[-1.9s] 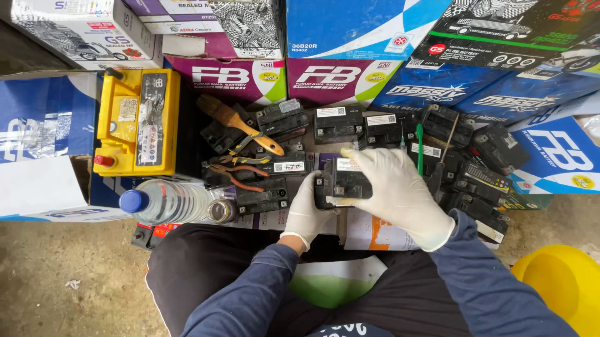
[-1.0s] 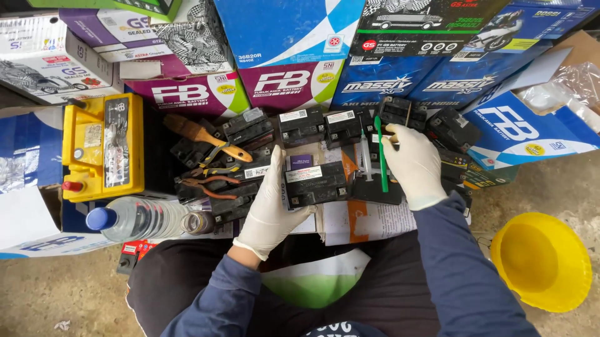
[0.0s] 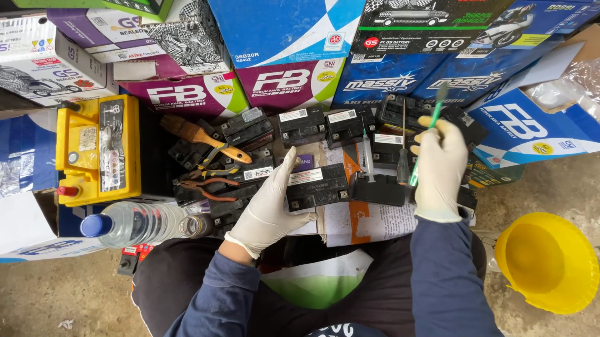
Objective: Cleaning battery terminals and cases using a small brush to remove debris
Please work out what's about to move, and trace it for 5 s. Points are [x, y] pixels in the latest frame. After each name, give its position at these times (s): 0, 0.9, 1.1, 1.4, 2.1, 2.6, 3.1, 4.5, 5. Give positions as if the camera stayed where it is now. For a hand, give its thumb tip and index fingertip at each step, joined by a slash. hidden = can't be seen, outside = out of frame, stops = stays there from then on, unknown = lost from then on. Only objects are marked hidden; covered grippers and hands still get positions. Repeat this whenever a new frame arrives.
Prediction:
green toothbrush: [427, 137] [347, 196] [321, 211] [312, 210] [317, 230] [325, 236] [323, 232] [335, 236] [333, 247]
left hand: [314, 223]/[293, 148] [306, 214]/[299, 166] [302, 211]/[298, 165] [306, 212]/[299, 166] [305, 211]/[299, 167] [309, 215]/[298, 168] [307, 211]/[297, 170] [302, 213]/[298, 169] [299, 216]/[300, 170]
right hand: [433, 133]/[425, 118] [359, 222]/[350, 188] [328, 233]/[322, 201] [321, 234]/[313, 204] [327, 251]/[319, 226] [338, 254]/[329, 232] [337, 261]/[326, 226] [340, 253]/[341, 231] [339, 257]/[338, 237]

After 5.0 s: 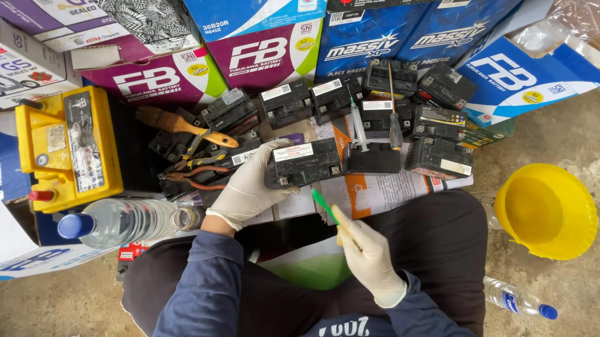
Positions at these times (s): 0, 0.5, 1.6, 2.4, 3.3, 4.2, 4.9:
green toothbrush: [335, 219] [345, 200] [372, 196] [355, 200] [311, 202] [309, 204] [336, 193]
right hand: [342, 230]/[338, 208] [352, 214]/[348, 190] [375, 205]/[370, 189] [359, 214]/[352, 189] [334, 211]/[310, 194] [323, 215]/[307, 196] [363, 228]/[340, 186]

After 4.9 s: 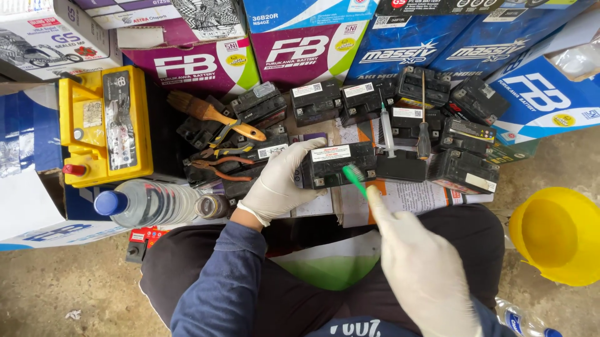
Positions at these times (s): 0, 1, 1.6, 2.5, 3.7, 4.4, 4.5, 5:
small black battery with white label: [339, 165] [336, 165] [331, 168] [338, 166] [348, 167] [354, 170] [354, 171] [359, 171]
green toothbrush: [368, 197] [349, 144] [357, 152] [377, 205] [380, 204] [386, 223] [386, 219] [388, 216]
left hand: [320, 190]/[324, 143] [331, 190]/[321, 144] [329, 202]/[326, 138] [329, 195]/[336, 135] [345, 193]/[349, 140] [349, 194]/[351, 142] [347, 193]/[351, 142] [352, 194]/[356, 144]
right hand: [393, 235]/[374, 190] [348, 196]/[351, 121] [339, 201]/[357, 141] [398, 225]/[388, 201] [383, 238]/[390, 207] [395, 260]/[398, 226] [392, 254]/[398, 217] [394, 247]/[397, 213]

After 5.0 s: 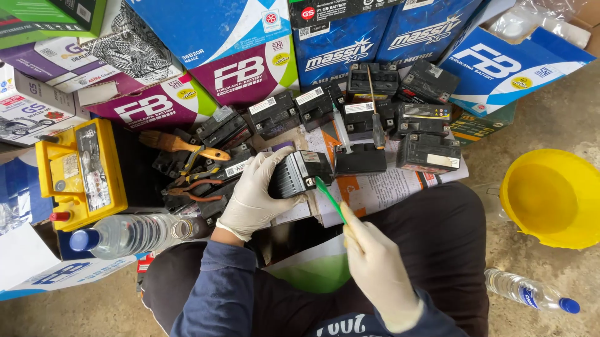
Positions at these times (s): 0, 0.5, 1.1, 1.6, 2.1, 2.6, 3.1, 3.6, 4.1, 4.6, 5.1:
small black battery with white label: [302, 172] [295, 175] [304, 173] [299, 171] [298, 174] [296, 174] [293, 176] [289, 176] [288, 178] stops
green toothbrush: [338, 209] [334, 204] [335, 210] [325, 217] [341, 218] [337, 217] [337, 207] [351, 189] [320, 208] [309, 198] [330, 195]
left hand: [301, 195]/[292, 148] [294, 201]/[283, 152] [306, 198]/[298, 149] [304, 200]/[292, 149] [298, 199]/[285, 151] [292, 203]/[280, 154] [297, 206]/[282, 155] [293, 204]/[277, 156] [294, 206]/[277, 157] [292, 208]/[274, 156] [289, 206]/[270, 158]
right hand: [350, 237]/[344, 205] [346, 230]/[341, 203] [347, 236]/[343, 208] [339, 232]/[333, 210] [354, 236]/[348, 214] [350, 237]/[345, 214] [363, 234]/[345, 201] [371, 208]/[357, 184] [337, 229]/[328, 205] [336, 213]/[316, 192] [346, 218]/[337, 194]

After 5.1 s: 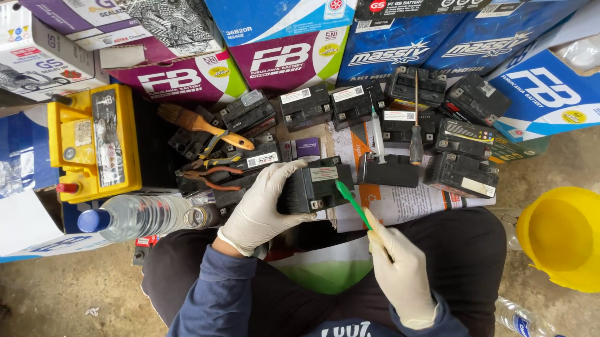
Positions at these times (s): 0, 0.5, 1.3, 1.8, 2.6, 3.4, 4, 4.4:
green toothbrush: [360, 212] [368, 190] [352, 217] [344, 218] [389, 201] [345, 232] [376, 202] [340, 186]
right hand: [373, 238]/[370, 213] [379, 219]/[374, 190] [363, 243]/[361, 216] [356, 244]/[356, 219] [414, 228]/[401, 200] [362, 256]/[356, 234] [371, 219]/[377, 192] [336, 201]/[334, 189]

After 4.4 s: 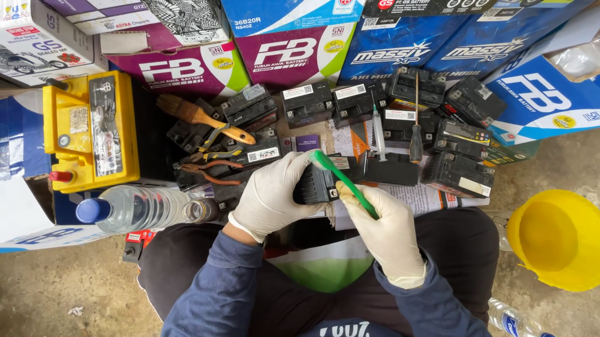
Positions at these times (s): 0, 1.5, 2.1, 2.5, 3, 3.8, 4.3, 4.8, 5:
green toothbrush: [347, 183] [373, 202] [362, 197] [355, 191] [348, 183] [394, 177] [372, 158] [416, 142] [428, 135]
left hand: [323, 209]/[317, 155] [316, 208]/[311, 159] [322, 213]/[309, 161] [328, 199]/[313, 151] [316, 198]/[308, 153] [318, 206]/[315, 150] [338, 208]/[338, 146] [377, 232]/[378, 213] [372, 233]/[370, 212]
right hand: [342, 198]/[341, 187] [387, 224]/[370, 221] [375, 215]/[357, 216] [370, 209]/[356, 207] [361, 201]/[352, 194] [405, 197]/[385, 199] [379, 170]/[357, 160] [438, 133]/[416, 100] [450, 126]/[451, 94]

